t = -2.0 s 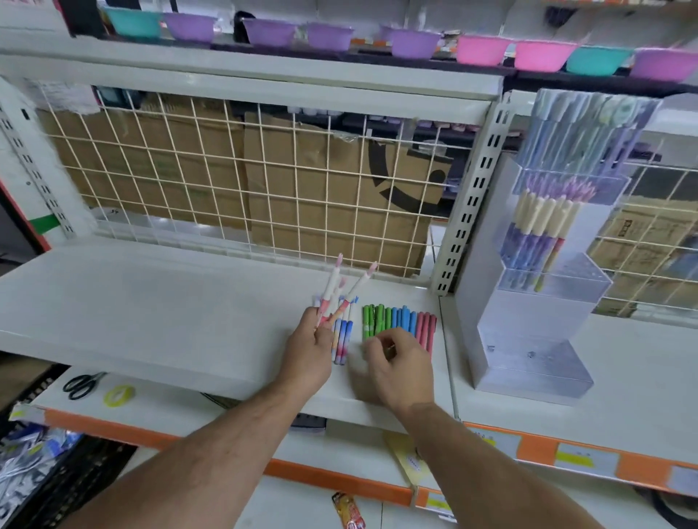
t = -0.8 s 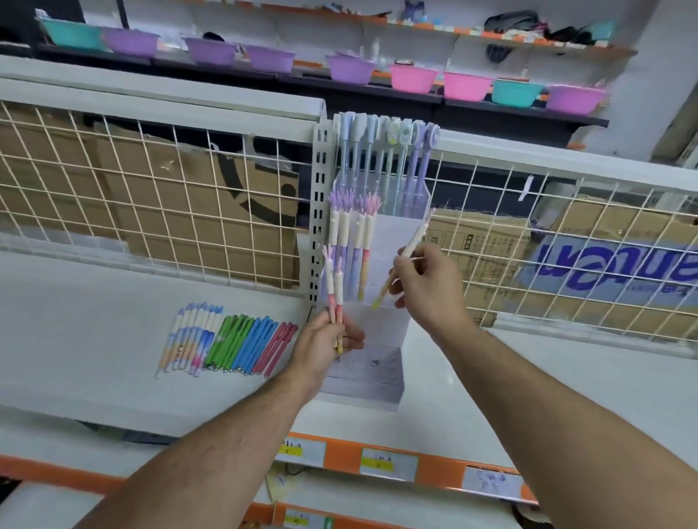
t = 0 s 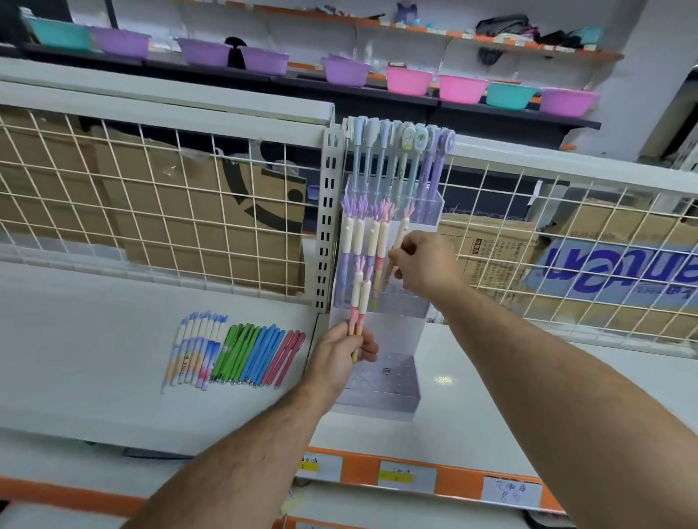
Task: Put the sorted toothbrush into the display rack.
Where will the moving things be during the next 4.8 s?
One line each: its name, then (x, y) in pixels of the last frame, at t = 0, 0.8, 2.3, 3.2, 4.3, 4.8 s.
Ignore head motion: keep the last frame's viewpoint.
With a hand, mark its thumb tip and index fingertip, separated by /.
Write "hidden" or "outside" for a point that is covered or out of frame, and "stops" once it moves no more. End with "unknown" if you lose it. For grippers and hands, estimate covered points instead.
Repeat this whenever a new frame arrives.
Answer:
pink and cream toothbrush: (362, 310) (366, 307) (392, 255) hidden hidden hidden
pink and cream toothbrush: (356, 302) (359, 305) (357, 305) (392, 285) (395, 257) (393, 259)
left hand: (356, 341)/(370, 342) (361, 332)/(375, 334) (362, 328)/(378, 333) (385, 361)/(381, 340) (375, 377)/(370, 347) (376, 376)/(371, 346)
right hand: (393, 250)/(397, 261) (393, 258)/(394, 269) (392, 246)/(397, 256) (391, 271)/(400, 284) (395, 254)/(399, 268) (395, 288)/(396, 283)

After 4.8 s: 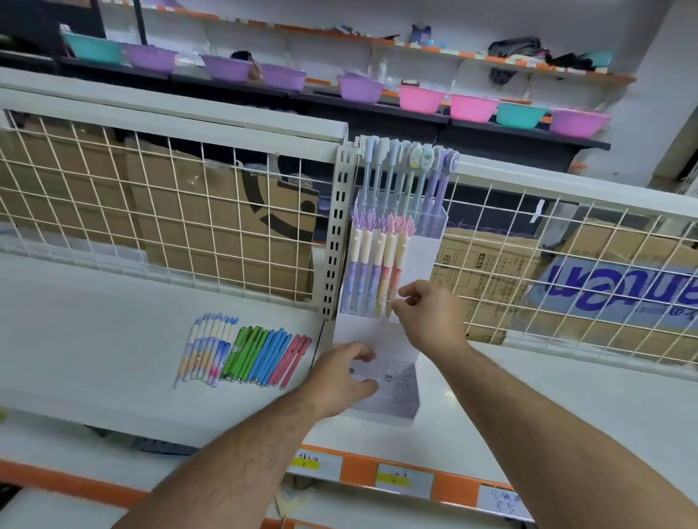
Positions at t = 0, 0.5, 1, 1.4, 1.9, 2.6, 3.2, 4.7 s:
light blue and cream toothbrush: (192, 351) (192, 351) (192, 351) (192, 351) (192, 351) (186, 346) (185, 322) (426, 283)
light blue and cream toothbrush: (200, 350) (200, 350) (200, 350) (200, 350) (200, 350) (184, 345) (179, 324) (370, 319)
light blue and cream toothbrush: (185, 353) (185, 353) (185, 353) (185, 353) (185, 353) (181, 347) (173, 320) (363, 319)
left hand: (378, 380)/(374, 352) (367, 391)/(364, 368) (252, 385)/(257, 374) (187, 357)/(173, 348) (179, 354)/(172, 348) (172, 361)/(162, 355) (161, 342)/(163, 348) (374, 339)/(386, 339)
right hand: (399, 296)/(400, 292) (388, 330)/(391, 320) (282, 362)/(286, 349) (248, 368)/(254, 365) (248, 368)/(253, 372) (248, 367)/(251, 372) (248, 365)/(251, 372) (421, 282)/(423, 299)

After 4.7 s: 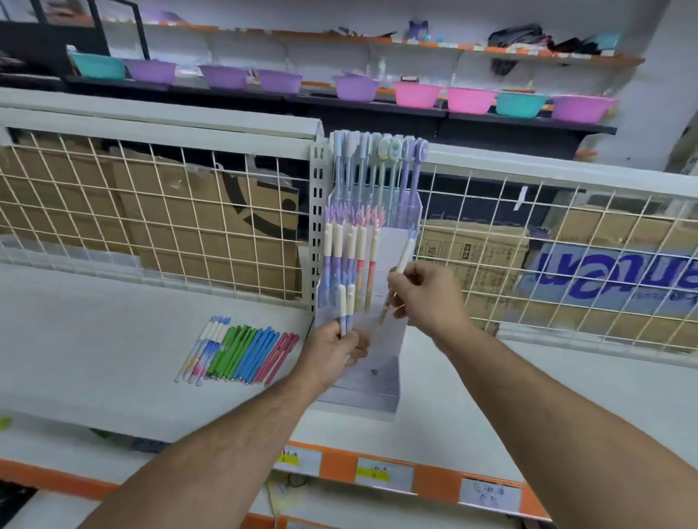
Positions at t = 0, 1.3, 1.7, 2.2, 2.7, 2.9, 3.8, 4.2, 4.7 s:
light blue and cream toothbrush: (399, 275) (382, 258) (382, 258) (382, 258) hidden hidden hidden hidden hidden
light blue and cream toothbrush: (350, 314) (361, 318) (371, 307) (407, 241) (390, 262) (391, 262) hidden hidden hidden
light blue and cream toothbrush: (342, 314) (351, 318) (353, 317) (350, 317) (351, 315) (351, 316) (390, 272) (394, 250) (388, 263)
left hand: (352, 333)/(365, 333) (354, 333)/(367, 333) (357, 332)/(369, 335) (352, 328)/(367, 327) (351, 328)/(366, 328) (352, 330)/(366, 330) (367, 374)/(367, 351) stops
right hand: (394, 274)/(397, 291) (393, 273)/(385, 275) (366, 304)/(371, 310) (404, 237)/(401, 245) (386, 256)/(391, 262) (386, 264)/(392, 269) (387, 264)/(394, 273) (394, 237)/(399, 246) (386, 265)/(391, 267)

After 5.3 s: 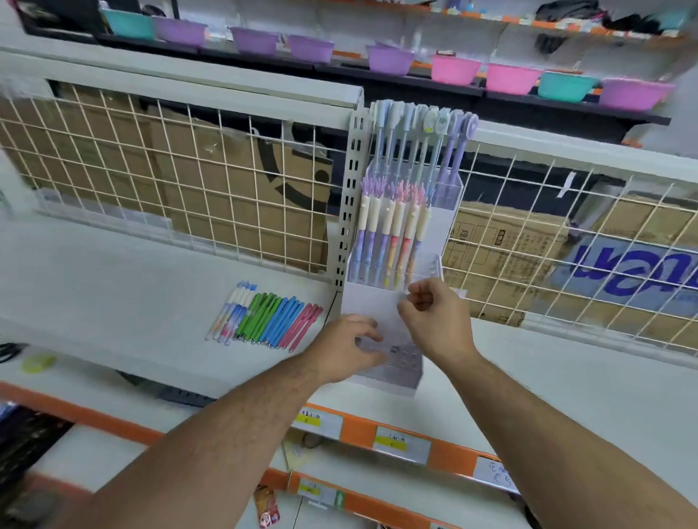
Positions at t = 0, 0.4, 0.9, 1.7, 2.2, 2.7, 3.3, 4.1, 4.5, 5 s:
light blue and cream toothbrush: (222, 311) (222, 311) (222, 311) (206, 308) (207, 306) (210, 307) (212, 301) (244, 293) (319, 304) (397, 298)
light blue and cream toothbrush: (228, 311) (228, 311) (228, 311) (212, 309) (216, 308) (216, 309) (216, 304) (247, 293) (319, 302) (389, 299)
blue, pink and cream toothbrush: (240, 314) (240, 314) (240, 314) (240, 314) (236, 313) (227, 314) (225, 312) (252, 299) (319, 306) (382, 303)
blue, pink and cream toothbrush: (233, 313) (233, 313) (233, 313) (222, 312) (225, 311) (221, 311) (217, 306) (247, 299) (314, 304) (379, 302)
left hand: (386, 355)/(382, 336) (333, 360)/(341, 340) (206, 329)/(201, 315) (204, 319)/(197, 319) (227, 321)/(204, 314) (222, 319)/(202, 317) (200, 319)/(203, 319) (246, 324)/(232, 314) (315, 337)/(308, 317) (388, 318)/(396, 323)
right hand: (404, 301)/(409, 293) (353, 330)/(361, 315) (258, 336)/(267, 330) (255, 334)/(261, 338) (257, 334)/(264, 340) (256, 333)/(264, 339) (255, 333)/(262, 339) (242, 309)/(242, 322) (309, 308)/(319, 331) (385, 304)/(395, 313)

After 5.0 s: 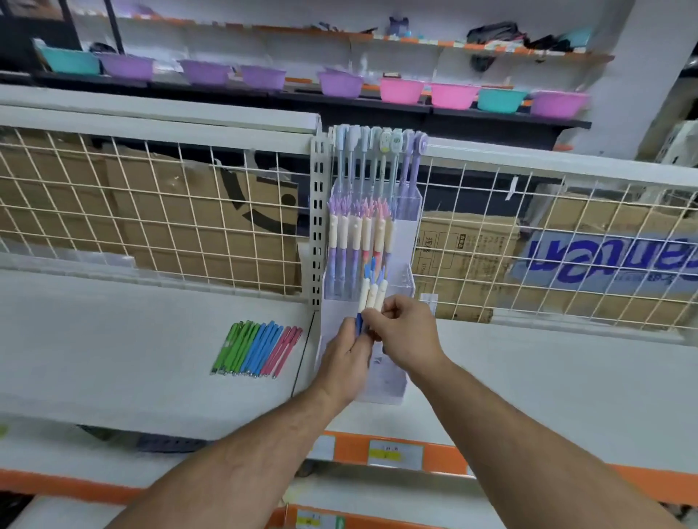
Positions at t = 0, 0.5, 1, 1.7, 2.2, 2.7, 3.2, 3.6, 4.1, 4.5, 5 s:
light blue and cream toothbrush: (377, 307) (394, 296) (414, 225) (398, 243) (397, 249) (397, 249) hidden hidden hidden hidden hidden
light blue and cream toothbrush: (370, 309) (375, 305) (370, 309) (372, 304) (371, 302) (415, 247) (404, 249) (405, 248) hidden hidden hidden
blue, pink and cream toothbrush: (363, 313) (370, 303) (363, 305) (364, 303) (365, 307) (366, 305) (369, 305) (370, 305) (403, 272) (428, 226) (410, 249)
left hand: (370, 327)/(379, 331) (375, 321)/(379, 307) (365, 319)/(374, 317) (365, 318)/(375, 317) (365, 318)/(376, 317) (365, 322)/(377, 321) (366, 322)/(378, 323) (367, 322)/(377, 323) (366, 322)/(380, 326) (359, 324)/(375, 334) (360, 328)/(375, 332)
right hand: (366, 314)/(376, 321) (388, 292)/(396, 302) (413, 220)/(412, 232) (399, 244)/(401, 254) (386, 298)/(387, 305) (417, 244)/(422, 254) (403, 246)/(409, 254) (401, 266)/(403, 277) (407, 269)/(411, 280) (430, 223)/(428, 231) (415, 249)/(414, 254)

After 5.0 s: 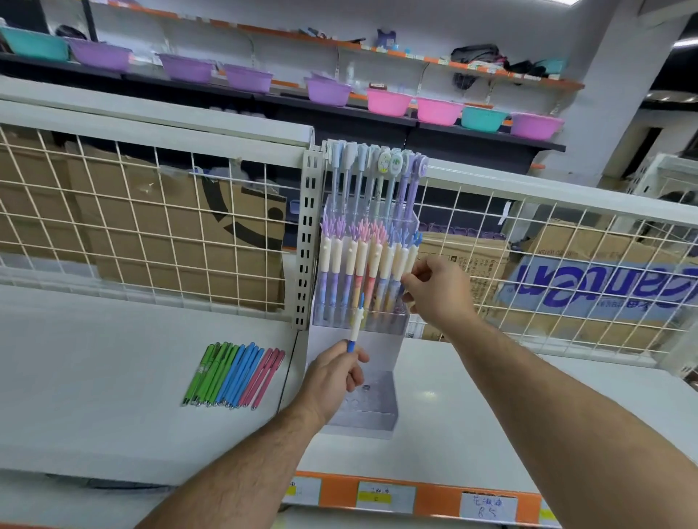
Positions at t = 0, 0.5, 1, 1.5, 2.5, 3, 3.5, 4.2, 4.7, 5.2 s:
blue, pink and cream toothbrush: (352, 339) (364, 340) (402, 302) (420, 267) (405, 278) stops
left hand: (350, 357)/(366, 362) (364, 354)/(375, 360) (385, 378)/(382, 360) (367, 399)/(366, 370) (367, 398)/(368, 366) (365, 399)/(359, 380) (366, 399)/(359, 381) (366, 398)/(361, 378) (335, 403)/(337, 382) (186, 384)/(182, 369)
right hand: (410, 275)/(410, 281) (373, 341)/(377, 346) (407, 300)/(409, 310) (426, 261)/(423, 270) (416, 307)/(412, 312) (416, 298)/(415, 301) (405, 295)/(405, 304) (402, 315)/(411, 322) (371, 357)/(383, 342) (239, 394)/(245, 390)

